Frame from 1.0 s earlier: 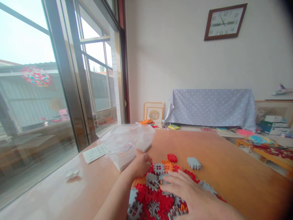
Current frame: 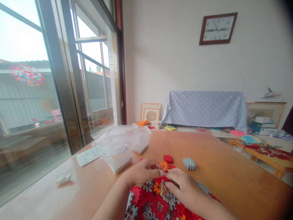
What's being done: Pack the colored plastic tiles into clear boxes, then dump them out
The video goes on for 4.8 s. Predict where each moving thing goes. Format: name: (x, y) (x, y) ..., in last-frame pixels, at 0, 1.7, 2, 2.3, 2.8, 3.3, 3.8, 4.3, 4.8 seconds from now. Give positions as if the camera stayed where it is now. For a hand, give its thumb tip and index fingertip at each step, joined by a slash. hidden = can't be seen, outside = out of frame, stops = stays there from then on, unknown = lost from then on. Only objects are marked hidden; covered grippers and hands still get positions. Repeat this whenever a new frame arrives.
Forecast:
red solid plastic tile: (163, 180) hidden outside outside (196, 204) (197, 189) (217, 187) (210, 185) (214, 186)
left hand: (163, 175)/(163, 174) (171, 202)/(168, 184) outside/(164, 219) outside/(158, 209) outside/(168, 218) outside outside/(165, 211) outside/(167, 201) outside/(167, 203)

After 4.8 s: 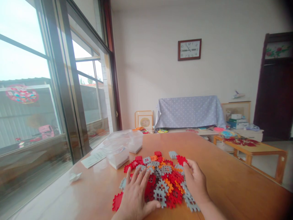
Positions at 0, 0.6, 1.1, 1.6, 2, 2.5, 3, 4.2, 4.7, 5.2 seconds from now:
red solid plastic tile: (181, 160) (182, 162) (182, 162) (182, 162) (182, 163) (171, 159) (156, 154) (158, 151) stops
left hand: (157, 204)/(152, 172) (160, 213)/(153, 174) (157, 201)/(152, 170) (155, 196)/(150, 170) (152, 186)/(149, 167) (157, 154)/(158, 155) (153, 153)/(152, 157) (153, 162)/(154, 161) stops
right hand: (185, 165)/(185, 162) (186, 166)/(185, 164) (186, 166)/(186, 164) (186, 166)/(186, 165) (186, 166)/(186, 165) (175, 158)/(172, 157) (161, 160)/(160, 151) (163, 153)/(161, 151) (161, 153)/(158, 152) (161, 152)/(158, 153)

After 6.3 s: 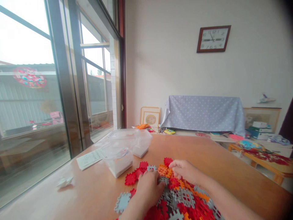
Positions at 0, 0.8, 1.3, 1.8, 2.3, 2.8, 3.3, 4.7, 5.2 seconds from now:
red solid plastic tile: (143, 166) (143, 166) (146, 161) (155, 164) (169, 157) (168, 160) (168, 159) stops
gray window tile: (185, 197) (185, 197) (185, 197) (185, 197) (185, 197) (185, 197) (185, 197) (184, 189) (189, 174)
right hand: (173, 169)/(169, 169) (147, 168)/(144, 166) (149, 159)/(146, 159) (158, 173)/(155, 161) (172, 161)/(171, 159) (172, 165)/(169, 160) (173, 165)/(170, 162) (193, 200)/(181, 185) (193, 178)/(196, 185)

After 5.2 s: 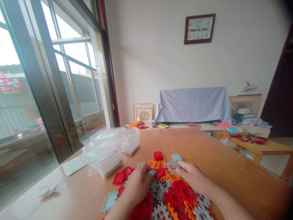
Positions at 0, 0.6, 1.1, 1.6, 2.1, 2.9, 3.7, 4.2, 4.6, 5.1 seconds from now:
gray window tile: (173, 166) (167, 175) (165, 178) (165, 174) (163, 177) (196, 166) hidden hidden (198, 169) (198, 169)
gray window tile: (204, 199) (204, 199) (204, 199) (204, 199) (204, 199) (204, 199) (204, 199) (204, 199) (203, 199) (195, 189)
gray solid plastic tile: hidden hidden hidden hidden hidden (187, 177) (186, 176) (175, 168) (183, 172) (183, 172)
left hand: (147, 177)/(151, 174) (163, 177)/(162, 176) (162, 173)/(164, 174) (161, 175)/(158, 171) (157, 174)/(156, 173) (158, 172)/(157, 174) (160, 174)/(160, 177) (160, 175)/(160, 177) (160, 177)/(160, 180) (161, 178)/(162, 180)
right hand: (176, 170)/(179, 176) (172, 174)/(164, 169) (171, 174)/(164, 171) (170, 172)/(168, 174) (170, 176)/(172, 184) (201, 167)/(205, 172) (190, 177)/(193, 177) (181, 170)/(180, 168) (198, 196)/(198, 185) (191, 179)/(189, 177)

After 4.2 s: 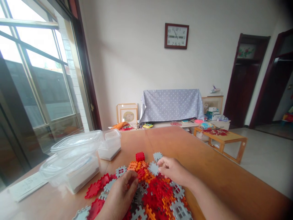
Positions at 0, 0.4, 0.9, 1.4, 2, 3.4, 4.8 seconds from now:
gray window tile: (178, 189) (179, 194) (171, 186) (147, 176) (147, 185) (144, 184) hidden
gray solid plastic tile: (154, 168) (162, 171) stops
left hand: (139, 179)/(139, 181) (139, 181)/(139, 184) (139, 182)/(140, 184) (143, 179)/(142, 181) (141, 178)/(141, 175) (142, 180)/(140, 176) (138, 176)/(137, 174)
right hand: (160, 169)/(160, 168) (175, 192)/(176, 181) (168, 177)/(167, 176) (151, 174)/(156, 174) (154, 190)/(144, 172) (152, 196)/(141, 174) unknown

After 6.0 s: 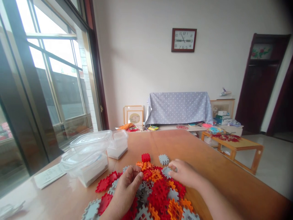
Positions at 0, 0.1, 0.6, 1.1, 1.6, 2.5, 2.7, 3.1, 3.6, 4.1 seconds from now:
gray solid plastic tile: (167, 172) (169, 173) (161, 165) (163, 159) stops
gray window tile: (190, 216) (190, 216) (190, 216) (190, 216) (190, 216) (190, 216) outside (185, 210) (185, 202) (160, 178)
left hand: (144, 173)/(142, 174) (144, 174)/(143, 175) (143, 176)/(144, 178) (142, 180)/(144, 177) (145, 184)/(149, 181) (146, 184)/(149, 184) (146, 184)/(149, 184) (145, 184)/(149, 184) (145, 185)/(149, 185) (141, 183)/(144, 178)
right hand: (171, 173)/(171, 171) (168, 177)/(169, 173) (164, 165)/(161, 165) (164, 198)/(160, 174) (163, 188)/(157, 175) outside/(177, 201) outside/(178, 203) (185, 217)/(177, 198) (183, 206)/(175, 200) (158, 181)/(153, 174)

